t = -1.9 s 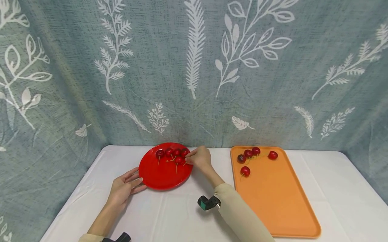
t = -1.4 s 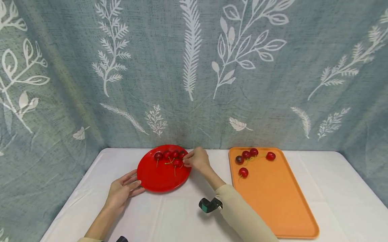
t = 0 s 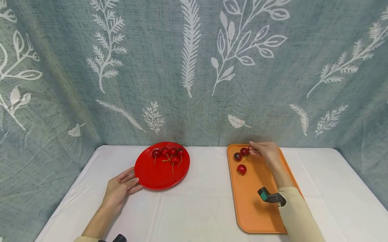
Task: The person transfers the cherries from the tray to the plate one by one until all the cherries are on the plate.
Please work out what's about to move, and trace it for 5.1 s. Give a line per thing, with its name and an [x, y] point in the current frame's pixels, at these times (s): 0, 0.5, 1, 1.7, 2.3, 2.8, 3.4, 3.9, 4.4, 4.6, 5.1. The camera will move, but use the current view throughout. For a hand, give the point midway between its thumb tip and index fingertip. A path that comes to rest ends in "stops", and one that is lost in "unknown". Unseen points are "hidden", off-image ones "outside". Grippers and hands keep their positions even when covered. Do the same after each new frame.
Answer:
red cherry: [269, 153] [269, 153] [267, 151] [247, 140] [214, 145] [196, 150] [181, 160] [177, 166] [172, 173] stops
right hand: [242, 143] [246, 153] [247, 153] [244, 146] [215, 152] [196, 158] [181, 165] [184, 162] [219, 144] [233, 145] [243, 153]

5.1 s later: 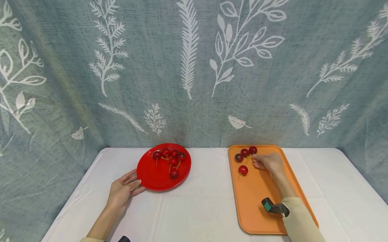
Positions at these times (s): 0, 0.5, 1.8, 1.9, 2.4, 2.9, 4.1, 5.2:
red cherry: [253, 150] [253, 150] [240, 143] [235, 144] [211, 151] [189, 160] [179, 165] [179, 165]
right hand: [244, 154] [242, 153] [230, 148] [227, 149] [205, 157] [183, 166] [183, 162] [242, 155]

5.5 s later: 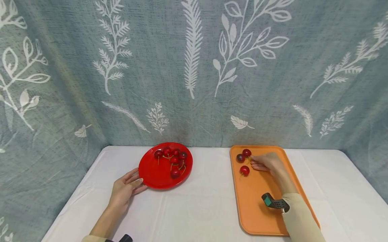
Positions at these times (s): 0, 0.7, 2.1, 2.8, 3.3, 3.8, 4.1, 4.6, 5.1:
red cherry: [247, 153] [248, 152] [198, 146] [184, 151] stops
right hand: [241, 157] [239, 157] [194, 152] [180, 156] [181, 154] [194, 143] [205, 140] [227, 146] [237, 157]

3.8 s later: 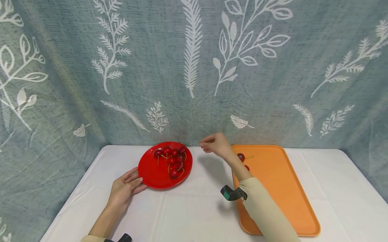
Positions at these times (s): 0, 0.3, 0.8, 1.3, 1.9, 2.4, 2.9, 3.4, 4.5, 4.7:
dark red cherry: [241, 157] [241, 157] [241, 157] [241, 157] [240, 159] [243, 143] [227, 138] [207, 143] [184, 157] [183, 157]
right hand: [193, 143] [205, 140] [227, 145] [237, 156] [236, 157] [237, 147] [222, 144] [201, 150] [180, 160] [179, 160]

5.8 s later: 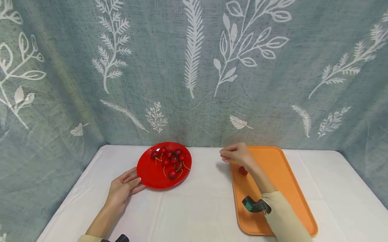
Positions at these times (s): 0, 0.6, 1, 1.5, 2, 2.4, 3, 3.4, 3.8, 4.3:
red cherry: [243, 171] [243, 171] [243, 171] [237, 173] [238, 162] [230, 155] [197, 152] [186, 155] stops
right hand: [213, 152] [233, 167] [229, 176] [228, 182] [234, 168] [227, 159] [196, 156] [183, 157] stops

